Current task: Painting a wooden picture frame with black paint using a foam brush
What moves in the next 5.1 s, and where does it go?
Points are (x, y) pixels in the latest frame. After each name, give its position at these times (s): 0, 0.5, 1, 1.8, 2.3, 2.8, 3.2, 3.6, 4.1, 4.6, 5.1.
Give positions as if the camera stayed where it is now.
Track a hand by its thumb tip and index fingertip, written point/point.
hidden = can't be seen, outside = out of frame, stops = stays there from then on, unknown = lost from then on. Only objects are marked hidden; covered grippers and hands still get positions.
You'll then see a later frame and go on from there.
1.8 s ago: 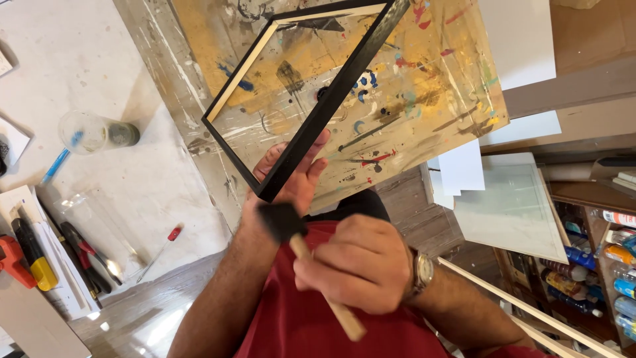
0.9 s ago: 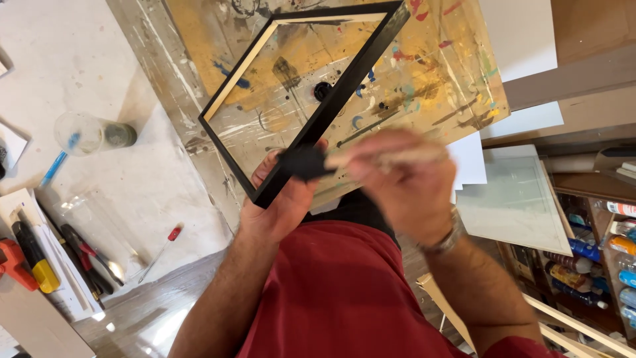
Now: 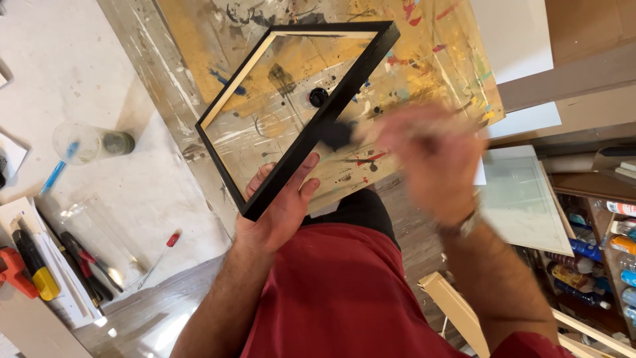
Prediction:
black wooden picture frame: (286, 103) (288, 104) (290, 112) (306, 100) (314, 89) stops
black foam brush with wooden handle: (370, 132) (304, 258) (427, 211) (536, 170) (462, 165) (337, 109) (319, 109) (246, 108) (239, 98) (246, 101) (235, 111)
left hand: (259, 188)/(273, 171) (262, 189)/(279, 175) (267, 199)/(291, 179) (348, 182)/(367, 170) (344, 202)/(366, 195) (238, 158)/(219, 147) (241, 152)/(220, 139) (240, 149)/(218, 138) (239, 149)/(218, 138) (235, 147)/(216, 136) (232, 147)/(215, 135)
right hand: (389, 126)/(386, 150) (323, 295)/(301, 266) (545, 8)/(535, 30) (557, 168)/(555, 168) (471, 161)/(473, 155) (345, 115)/(331, 110) (324, 113)/(315, 106) (246, 110)/(240, 105) (247, 104)/(238, 98) (254, 107)/(243, 105) (236, 114)/(236, 113)

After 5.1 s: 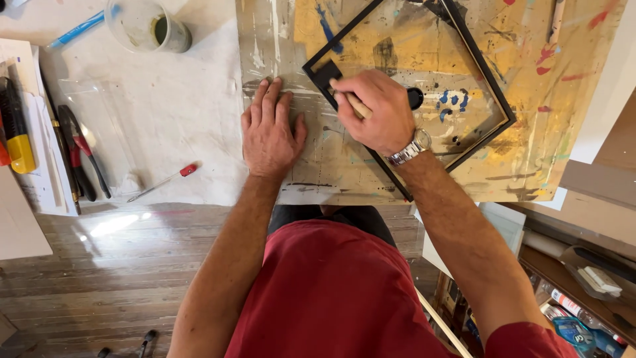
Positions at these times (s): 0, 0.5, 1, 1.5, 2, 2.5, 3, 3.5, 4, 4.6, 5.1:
black foam brush with wooden handle: (338, 88) (332, 78) (381, 145) (421, 195) (393, 157) (332, 95) (377, 153) (418, 206) (476, 218) (468, 203) (498, 171)
right hand: (338, 92)/(337, 91) (330, 80)/(328, 76) (385, 145)/(379, 145) (424, 195)/(418, 193) (394, 153)/(389, 153) (323, 82)/(333, 98) (375, 154)/(374, 158) (419, 212)/(417, 210) (476, 223)/(476, 218) (471, 199)/(464, 207) (488, 177)/(491, 188)

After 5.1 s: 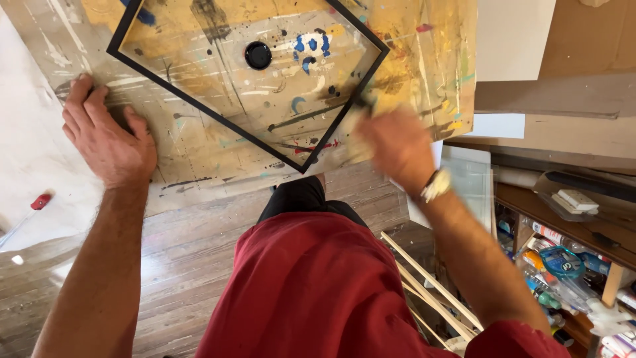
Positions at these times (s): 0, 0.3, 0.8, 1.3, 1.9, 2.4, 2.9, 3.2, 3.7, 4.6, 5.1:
black foam brush with wooden handle: (372, 114) (358, 134) (370, 126) (391, 10) (249, 15) outside outside outside (115, 53) outside outside
left hand: (126, 109)/(107, 89) (130, 108)/(111, 88) (131, 106)/(113, 86) (128, 105)/(110, 86) (121, 105)/(97, 84) stops
right hand: (364, 123)/(370, 135) (365, 130)/(356, 135) (366, 122)/(366, 131) (391, 13)/(386, 8) (261, 28)/(257, 18) outside outside outside (141, 48)/(145, 73) outside outside

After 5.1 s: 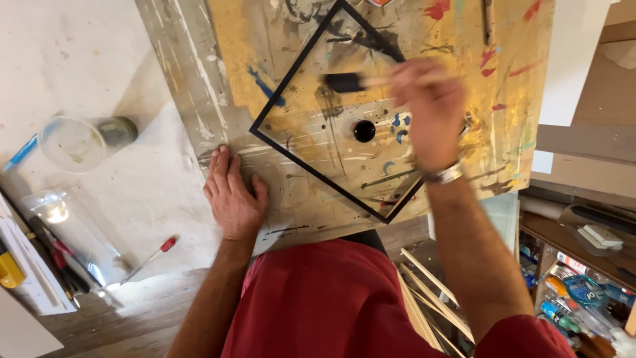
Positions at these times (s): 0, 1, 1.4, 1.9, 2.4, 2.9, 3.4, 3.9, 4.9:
black foam brush with wooden handle: (376, 82) (415, 6) (399, 17) (402, 24) (405, 31) (470, 102) (438, 71) (462, 82) (507, 143)
left hand: (254, 174)/(237, 155) (256, 173)/(240, 154) (254, 174)/(238, 156) (254, 174)/(238, 155) (253, 173)/(238, 155) (256, 177)/(240, 157) (258, 177)/(242, 158) (261, 178)/(245, 160) (262, 181)/(248, 161)
right hand: (395, 80)/(391, 88) (421, 6)/outside (391, 10)/(387, 6) unknown

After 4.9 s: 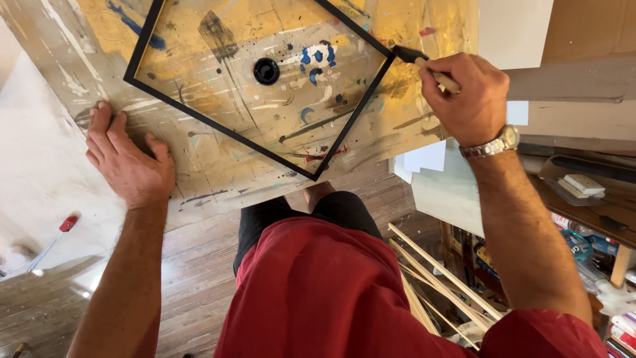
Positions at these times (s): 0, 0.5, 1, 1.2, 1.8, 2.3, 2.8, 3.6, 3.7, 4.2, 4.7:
black foam brush with wooden handle: (423, 66) (410, 84) (340, 176) (391, 96) outside (221, 48) (83, 116) (336, 199) (356, 198) (358, 156) (370, 40)
left hand: (149, 139)/(123, 115) (149, 137)/(124, 114) (150, 137)/(124, 113) (149, 135)/(122, 113) (144, 133)/(114, 110) (142, 128)/(115, 106) (137, 127)/(110, 108) (149, 133)/(119, 110) (151, 133)/(120, 110) (153, 130)/(126, 111) (146, 133)/(118, 111)
right hand: (422, 66)/(432, 70) (407, 83)/(416, 97) (347, 174)/(350, 172) (408, 86)/(405, 90) outside/(361, 4) (176, 3)/(191, 4) (92, 115)/(83, 117) (340, 212)/(342, 202) (358, 214)/(362, 204) (365, 146)/(368, 147) (383, 45)/(385, 38)

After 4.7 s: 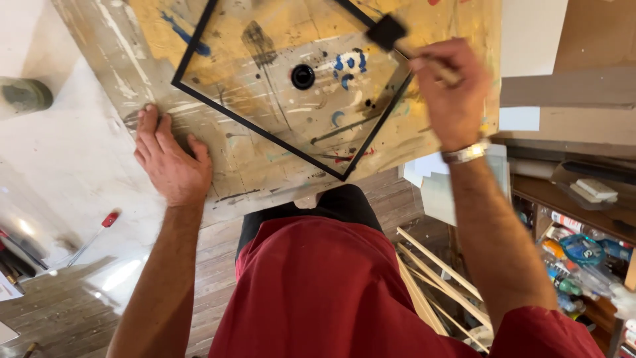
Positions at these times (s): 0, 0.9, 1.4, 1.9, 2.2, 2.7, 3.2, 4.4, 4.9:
black foam brush with wooden handle: (407, 52) outside outside (307, 7) (393, 78) (380, 90) (383, 82) outside (231, 42)
right hand: (418, 56)/(422, 50) (290, 22)/(288, 15) (283, 16)/(292, 4) (308, 35)/(317, 26) (384, 103)/(395, 97) (365, 103)/(365, 89) (369, 89)/(368, 78) (275, 11)/(279, 2) (237, 69)/(241, 68)

